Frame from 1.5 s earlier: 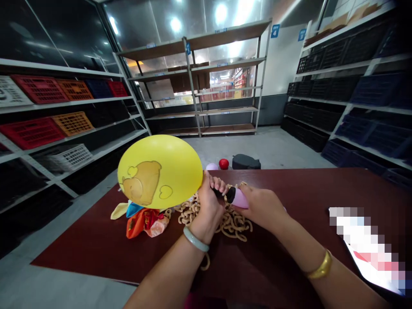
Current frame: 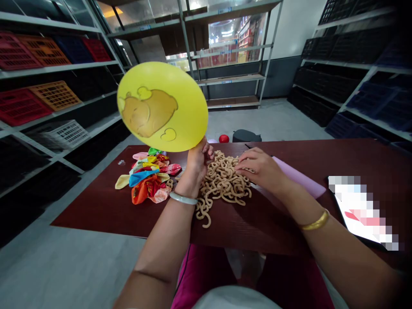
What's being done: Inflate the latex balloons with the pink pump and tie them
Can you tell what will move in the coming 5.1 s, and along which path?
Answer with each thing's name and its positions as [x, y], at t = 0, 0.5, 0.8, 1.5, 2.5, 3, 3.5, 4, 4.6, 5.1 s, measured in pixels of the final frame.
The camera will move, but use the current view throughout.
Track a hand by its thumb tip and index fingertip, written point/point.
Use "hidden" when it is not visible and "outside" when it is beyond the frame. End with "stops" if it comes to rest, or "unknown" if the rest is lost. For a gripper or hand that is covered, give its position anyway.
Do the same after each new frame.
yellow balloon with cartoon print: [163, 106] [185, 107] [172, 112] [172, 113] [201, 113] [190, 101] [225, 102] [208, 123] [213, 114] [205, 115]
tan C-shaped clip: hidden hidden hidden [216, 148] hidden hidden hidden [238, 151] [230, 156] [233, 160]
left hand: [207, 133]/[204, 151] [214, 141]/[207, 153] [205, 136]/[201, 152] [203, 135]/[211, 146] [218, 153]/[210, 154] [238, 142]/[223, 149] [242, 151]/[227, 155] [234, 147]/[224, 156] [239, 152]/[231, 156] [239, 152]/[232, 157]
right hand: [238, 170]/[235, 169] [210, 185]/[212, 187] [211, 193]/[213, 191] [219, 142]/[218, 145] [173, 140]/[165, 137] [227, 143]/[221, 146] [236, 145]/[235, 149] [239, 149]/[238, 153] [231, 156]/[229, 159] [237, 151]/[238, 153]

